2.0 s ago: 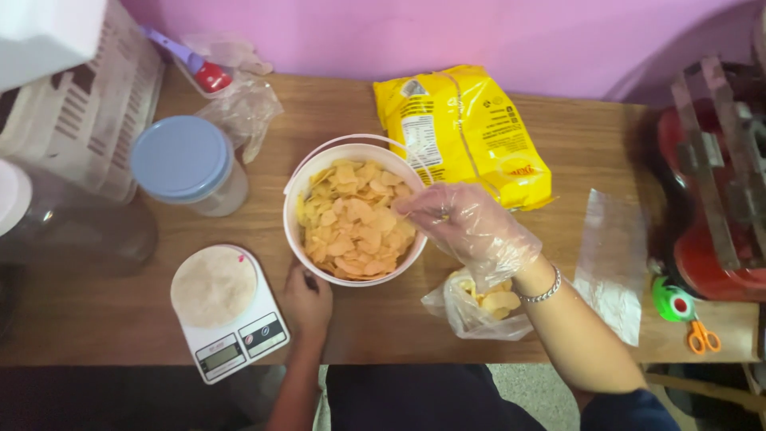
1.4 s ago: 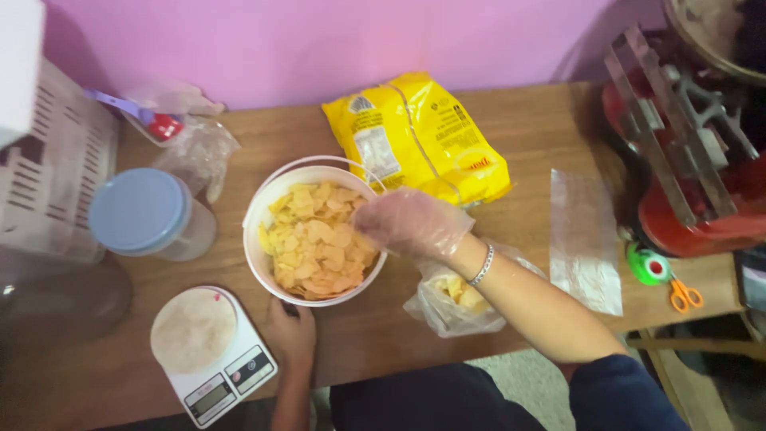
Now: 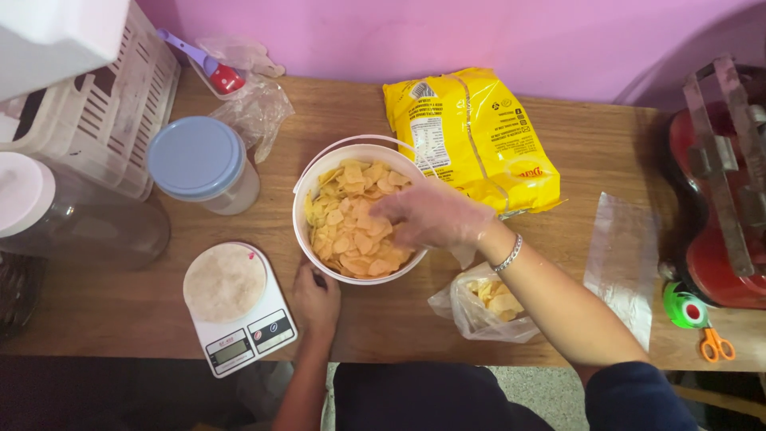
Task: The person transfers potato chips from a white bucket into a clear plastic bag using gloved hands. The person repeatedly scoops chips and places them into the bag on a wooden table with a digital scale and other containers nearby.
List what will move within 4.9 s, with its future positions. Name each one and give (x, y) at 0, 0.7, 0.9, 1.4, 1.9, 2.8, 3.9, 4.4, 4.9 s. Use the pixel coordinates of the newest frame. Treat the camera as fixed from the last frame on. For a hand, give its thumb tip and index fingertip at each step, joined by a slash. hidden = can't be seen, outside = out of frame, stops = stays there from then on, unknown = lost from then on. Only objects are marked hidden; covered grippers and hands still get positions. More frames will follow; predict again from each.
large potato chips: hidden hidden hidden hidden hidden (390, 229) (371, 208) (385, 164) (600, 186)
right hand: (392, 238)/(373, 220) (393, 196)/(379, 180) (398, 201)/(385, 181) (401, 231)/(398, 224) (408, 225)/(406, 218) (385, 218)/(383, 210) (384, 193)/(378, 187) (416, 150)/(416, 147) (608, 203)/(581, 160)

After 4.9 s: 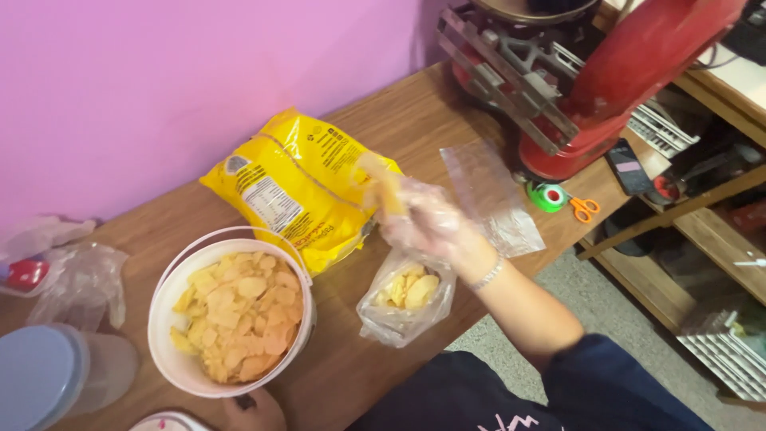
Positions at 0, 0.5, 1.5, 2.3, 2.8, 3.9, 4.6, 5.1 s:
large potato chips: (383, 183) (417, 286) hidden hidden hidden hidden hidden hidden
few potato chips: hidden hidden hidden hidden (251, 280) (404, 294) hidden hidden
left hand: (245, 379)/(242, 384) (243, 384)/(235, 386) (250, 391)/(242, 387) (238, 393)/(240, 391) (241, 386)/(240, 387) (265, 380)/(249, 381) (239, 395)/(242, 399) (246, 392)/(247, 394)
right hand: (391, 196)/(362, 170) (436, 267)/(433, 266) (392, 309)/(395, 299) (271, 340)/(272, 333) (266, 266)/(260, 271) (430, 266)/(420, 276) (247, 318)/(257, 302) (242, 302)/(227, 298)

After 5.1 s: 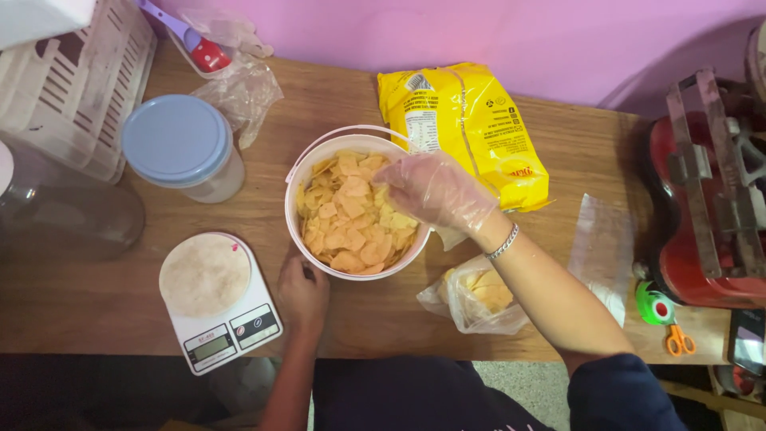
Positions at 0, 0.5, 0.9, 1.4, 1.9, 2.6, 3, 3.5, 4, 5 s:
few potato chips: hidden hidden (388, 171) (488, 235) (494, 279) hidden hidden hidden hidden hidden
right hand: (387, 191)/(373, 178) (396, 200)/(386, 194) (405, 173)/(395, 167) (506, 230)/(494, 222) (510, 278)/(507, 278) (396, 256)/(403, 255) (369, 242)/(348, 243) (371, 241)/(364, 233) (371, 238)/(367, 233) (393, 163)/(389, 161)

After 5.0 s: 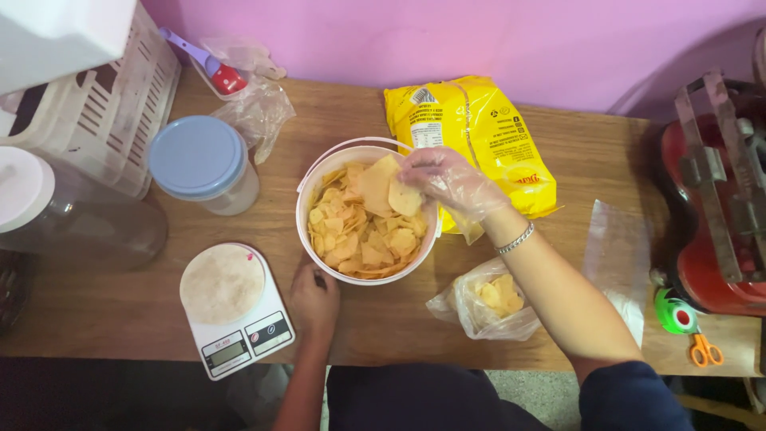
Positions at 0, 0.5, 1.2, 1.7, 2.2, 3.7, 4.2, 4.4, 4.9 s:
clear plastic bag of chips: (491, 303) (491, 303) (491, 303) (491, 303) (491, 303) (491, 303) (491, 303) (491, 303) (504, 290)
pair of large potato chips: (390, 189) (414, 193) (510, 295) (488, 293) hidden hidden hidden hidden hidden
few potato chips: hidden hidden hidden hidden hidden (451, 226) (501, 298) (493, 295) hidden
right hand: (403, 177)/(399, 176) (427, 186)/(422, 183) (512, 287)/(508, 285) (494, 297)/(484, 287) (505, 310)/(500, 295) (468, 227)/(464, 226) (512, 295)/(508, 290) (497, 304)/(492, 284) (501, 339)/(497, 254)

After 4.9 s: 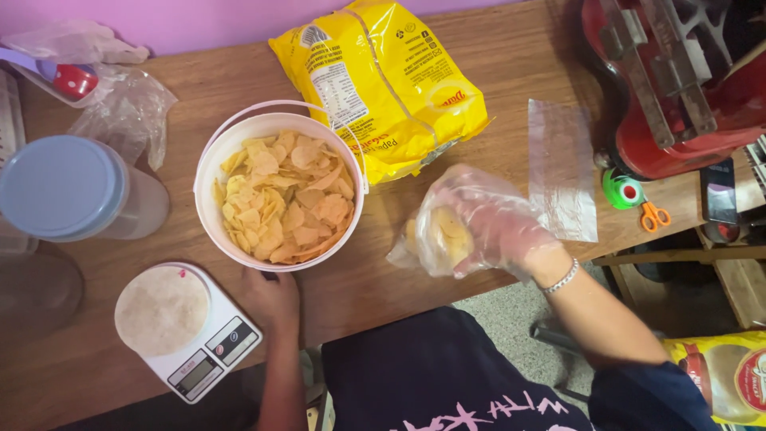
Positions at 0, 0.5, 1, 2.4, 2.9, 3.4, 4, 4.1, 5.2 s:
right hand: (450, 281)/(428, 197) (483, 223)/(481, 201) (457, 253)/(439, 228) (444, 200)/(480, 211) (319, 184)/(309, 168) (291, 171)/(309, 160) (294, 149)/(282, 149) (320, 166)/(295, 143) (304, 156)/(302, 161)

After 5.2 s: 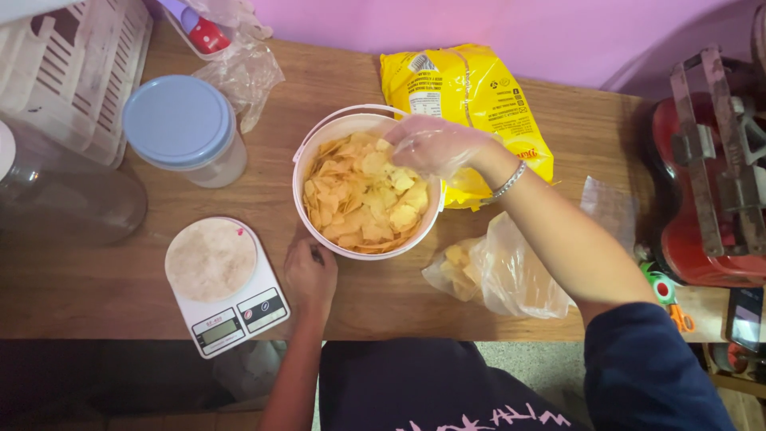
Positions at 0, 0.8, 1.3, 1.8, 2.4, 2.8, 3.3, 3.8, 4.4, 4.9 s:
few potato chips: hidden hidden (369, 183) (400, 208) (526, 282) (523, 277) (534, 281) hidden hidden hidden
left hand: (320, 247)/(318, 245) (320, 249)/(318, 248) (320, 248)/(319, 247) (319, 249)/(316, 249) (321, 254)/(313, 247) (323, 253)/(317, 243) (314, 251)/(313, 243) (101, 274)/(91, 270) (111, 263)/(96, 274) (100, 261)/(85, 272)
right hand: (402, 158)/(394, 161) (390, 181)/(369, 157) (390, 209)/(370, 192) (430, 209)/(415, 191) (544, 292)/(542, 276) (539, 282)/(536, 270) (594, 286)/(594, 268) (415, 149)/(392, 139) (339, 122)/(346, 135) (344, 94)/(352, 101)

